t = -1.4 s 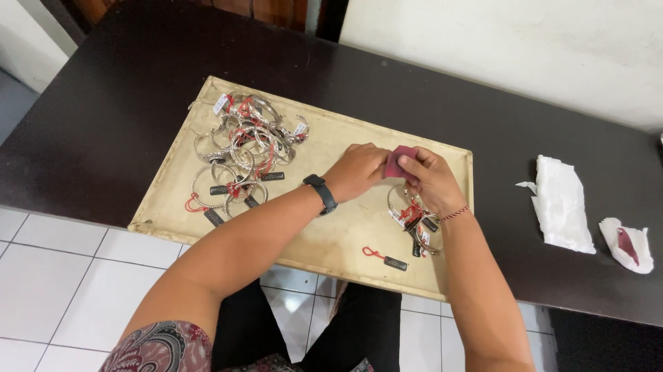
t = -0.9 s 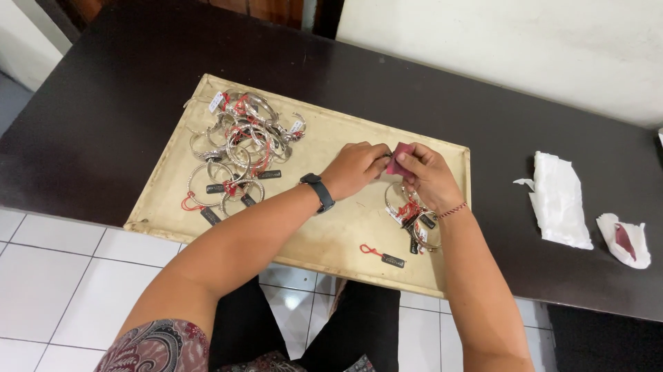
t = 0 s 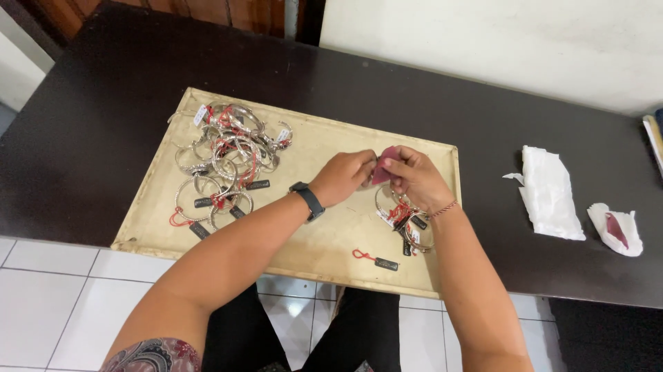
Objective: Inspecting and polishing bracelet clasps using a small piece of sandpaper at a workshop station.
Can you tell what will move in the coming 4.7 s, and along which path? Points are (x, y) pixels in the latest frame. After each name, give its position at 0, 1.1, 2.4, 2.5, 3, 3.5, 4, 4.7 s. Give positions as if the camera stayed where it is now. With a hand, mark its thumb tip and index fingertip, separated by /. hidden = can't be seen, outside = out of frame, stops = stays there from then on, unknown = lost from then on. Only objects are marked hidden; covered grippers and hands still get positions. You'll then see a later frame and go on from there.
small maroon sandpaper piece: (385, 164) (386, 164) (385, 160) (388, 159) (384, 163) (382, 163) (385, 159) (415, 138)
left hand: (372, 162)/(377, 166) (373, 158)/(375, 169) (383, 170)/(380, 183) (384, 165)/(384, 178) (373, 155)/(374, 170) (374, 164)/(372, 178) (378, 162)/(378, 176) (368, 156)/(376, 161)
right hand: (383, 162)/(385, 159) (384, 160)/(386, 159) (385, 153)/(389, 160) (388, 155)/(391, 157) (384, 158)/(386, 159) (382, 157)/(386, 163) (385, 154)/(389, 158) (410, 140)/(413, 135)

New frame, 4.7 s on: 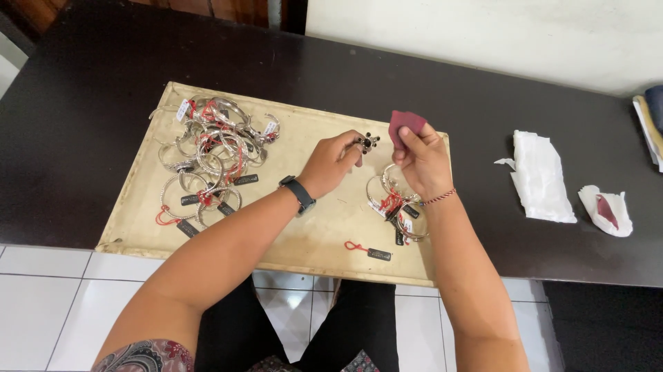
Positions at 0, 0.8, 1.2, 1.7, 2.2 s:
small maroon sandpaper piece: (405, 126) (385, 138) (380, 142) (382, 139) (378, 142)
left hand: (358, 147)/(366, 151) (372, 164)/(370, 155) (377, 166)/(372, 156) (375, 160)/(371, 151) (374, 166)/(371, 157)
right hand: (401, 128)/(403, 124) (378, 139)/(378, 142) (376, 142)/(376, 145) (373, 143)/(375, 142) (371, 146)/(372, 146)

